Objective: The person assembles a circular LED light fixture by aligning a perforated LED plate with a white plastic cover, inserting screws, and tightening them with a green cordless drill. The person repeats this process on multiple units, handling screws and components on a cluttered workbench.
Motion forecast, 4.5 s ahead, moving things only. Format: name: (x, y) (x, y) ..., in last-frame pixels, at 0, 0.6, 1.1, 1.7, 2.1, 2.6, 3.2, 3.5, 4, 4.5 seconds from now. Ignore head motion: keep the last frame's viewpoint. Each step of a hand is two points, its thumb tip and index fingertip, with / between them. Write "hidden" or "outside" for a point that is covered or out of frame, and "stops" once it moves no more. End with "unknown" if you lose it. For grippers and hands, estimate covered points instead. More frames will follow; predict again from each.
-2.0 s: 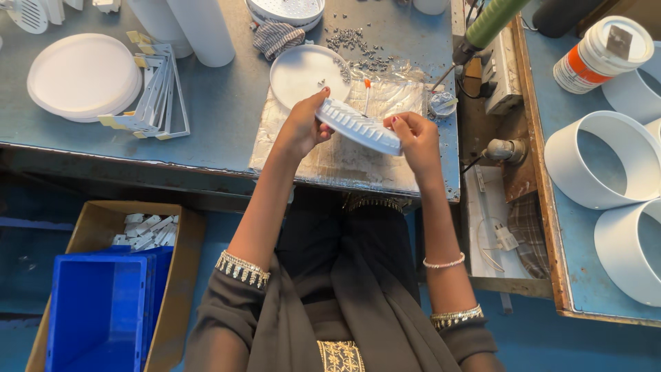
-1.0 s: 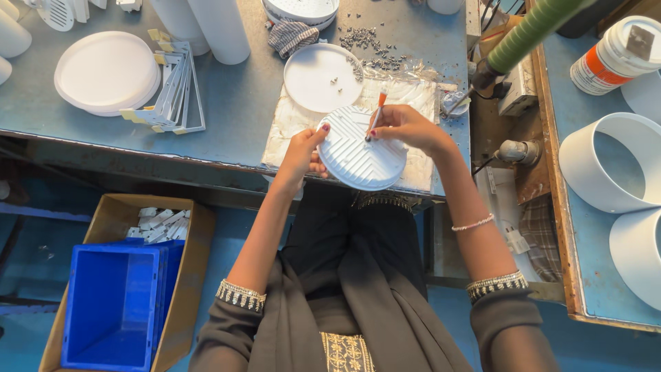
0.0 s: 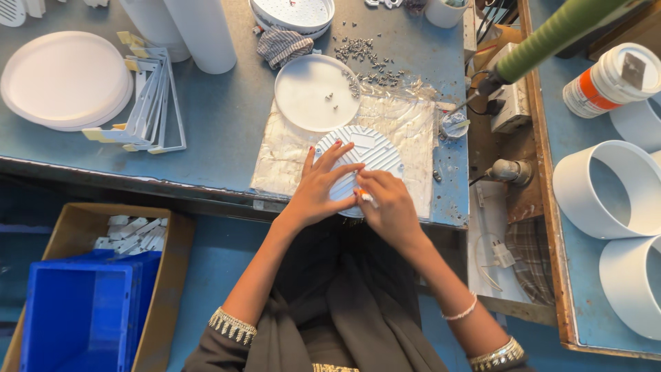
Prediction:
small metal cable clamp: (437, 177) (437, 177) (437, 176) (436, 175) (436, 175) (432, 174) (434, 172) (362, 174) (357, 176) (358, 171)
left hand: (358, 201)/(362, 166) (349, 200)/(362, 177) (351, 200)/(361, 179) (353, 200)/(359, 178) (350, 200)/(359, 186) (352, 198)/(360, 186) (352, 199)/(358, 187) (352, 199)/(358, 189) (352, 198)/(357, 188) (356, 170)/(357, 167)
right hand: (356, 196)/(359, 182) (374, 190)/(371, 176) (361, 167)/(371, 161) (405, 160)/(402, 157) (439, 180)/(442, 172) (437, 173)/(434, 169) (437, 176)/(435, 168) (371, 175)/(370, 166) (367, 178)/(363, 170) (372, 175)/(364, 170)

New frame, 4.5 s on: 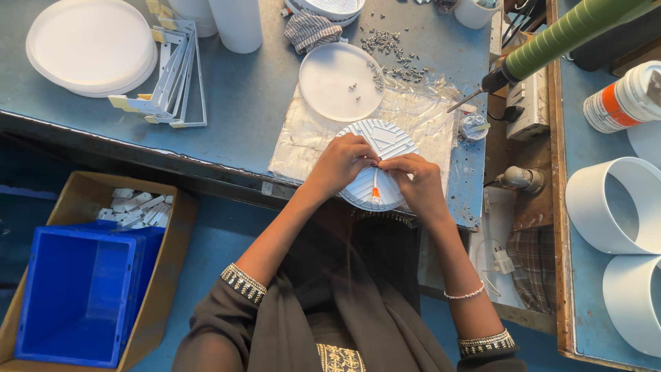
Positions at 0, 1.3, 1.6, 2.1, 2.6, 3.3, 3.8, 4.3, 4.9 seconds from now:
green electric screwdriver: (558, 36) (558, 36) (612, 48) (551, 79) (522, 77) (502, 75) (509, 66) (508, 68) (493, 67)
left hand: (373, 163)/(374, 160) (372, 167)/(373, 166) (375, 168)/(372, 165) (373, 170)/(371, 167) (374, 170)/(371, 167) (375, 170)/(371, 167) (373, 171)/(372, 165) (373, 172)/(371, 164) (350, 140)/(361, 119)
right hand: (389, 169)/(382, 163) outside outside/(634, 28) (583, 108)/(496, 88) (545, 106)/(476, 85) (514, 96)/(458, 86) (534, 92)/(463, 78) (522, 99)/(462, 82) (424, 83)/(442, 77)

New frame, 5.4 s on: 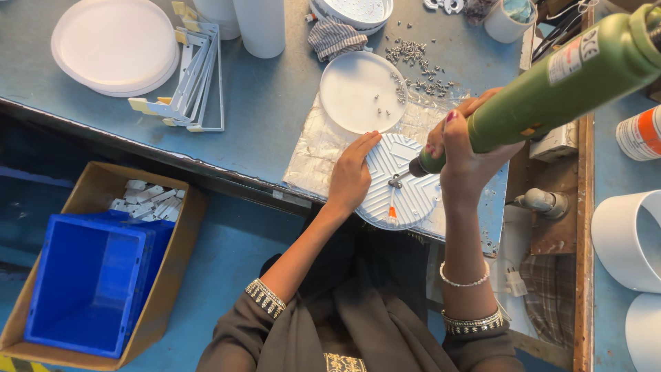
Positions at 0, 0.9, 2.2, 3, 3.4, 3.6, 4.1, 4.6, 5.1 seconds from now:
green electric screwdriver: (537, 100) (571, 130) (537, 117) (539, 104) (531, 109) (528, 105) (501, 108) (494, 111) (474, 106)
right hand: (453, 116)/(471, 116) (488, 120)/(507, 116) (479, 112)/(523, 102) (464, 109)/(496, 100) (467, 108)/(490, 107) (469, 108)/(489, 107) (462, 123)/(483, 112) (475, 124)/(497, 112) (473, 124)/(496, 114)

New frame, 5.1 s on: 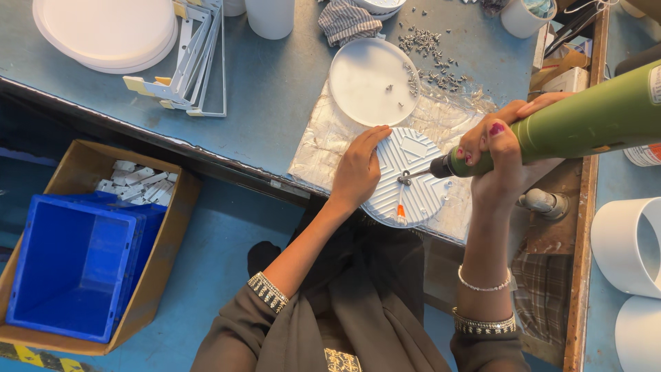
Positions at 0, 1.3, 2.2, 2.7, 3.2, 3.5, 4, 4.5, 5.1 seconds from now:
green electric screwdriver: (573, 126) outside outside outside outside outside outside outside outside
left hand: (372, 152)/(387, 130) (394, 221)/(405, 204) (371, 118)/(393, 123) (372, 132)/(380, 123) (364, 144)/(370, 133) (364, 147)/(372, 134) (364, 150)/(372, 133) (362, 152)/(375, 135) (361, 156)/(376, 138)
right hand: (499, 126)/(524, 117) (602, 124)/(614, 129) (467, 180)/(459, 174) (454, 181)/(449, 176) (447, 189)/(452, 176) (446, 189)/(451, 176) (491, 183)/(521, 178) unknown

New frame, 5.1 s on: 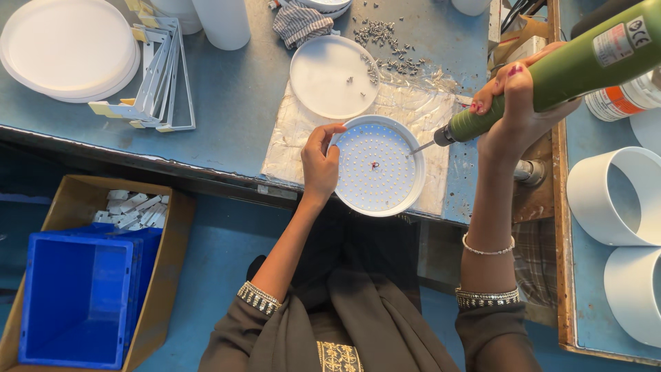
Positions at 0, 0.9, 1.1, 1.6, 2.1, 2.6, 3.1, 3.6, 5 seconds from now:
green electric screwdriver: (563, 74) (550, 59) (592, 78) outside outside stops
right hand: (517, 71)/(525, 71) (501, 81)/(511, 81) (528, 69)/(530, 77) (585, 69)/(587, 69) (490, 158)/(524, 144) (404, 165)/(407, 160) (408, 163)/(409, 158) (408, 158)/(410, 154) (411, 164)/(409, 156)

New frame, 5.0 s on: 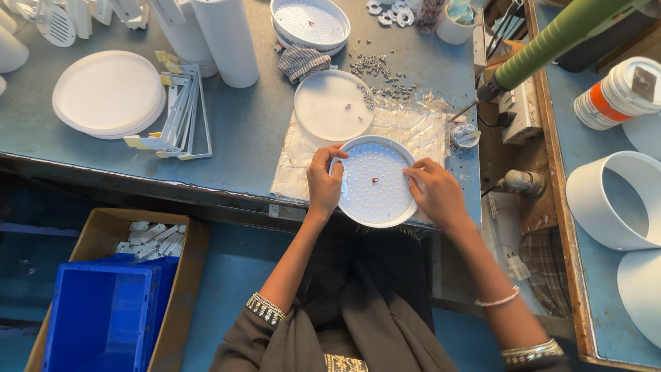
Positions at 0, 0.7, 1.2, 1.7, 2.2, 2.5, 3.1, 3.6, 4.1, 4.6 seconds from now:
round white plastic cover: (106, 92) (106, 92) (102, 86) (171, 129) (322, 176) (329, 146) (350, 242) (392, 227) (412, 242) (426, 252)
left hand: (338, 165)/(346, 157) (149, 81)/(142, 88) (146, 90)/(130, 86) (158, 136)/(147, 127) (238, 167)/(227, 141) (140, 166)/(160, 167) (315, 243)/(306, 195) (374, 243)/(388, 234) (362, 168)/(355, 144) (391, 127)/(376, 125)
right hand: (410, 179)/(407, 171) (430, 171)/(436, 174) (429, 170)/(434, 175) (422, 170)/(430, 164) (358, 174)/(354, 162) (359, 149)/(353, 146) (392, 246)/(386, 238) (413, 244)/(416, 226) (447, 260)/(446, 249) (462, 272)/(460, 262)

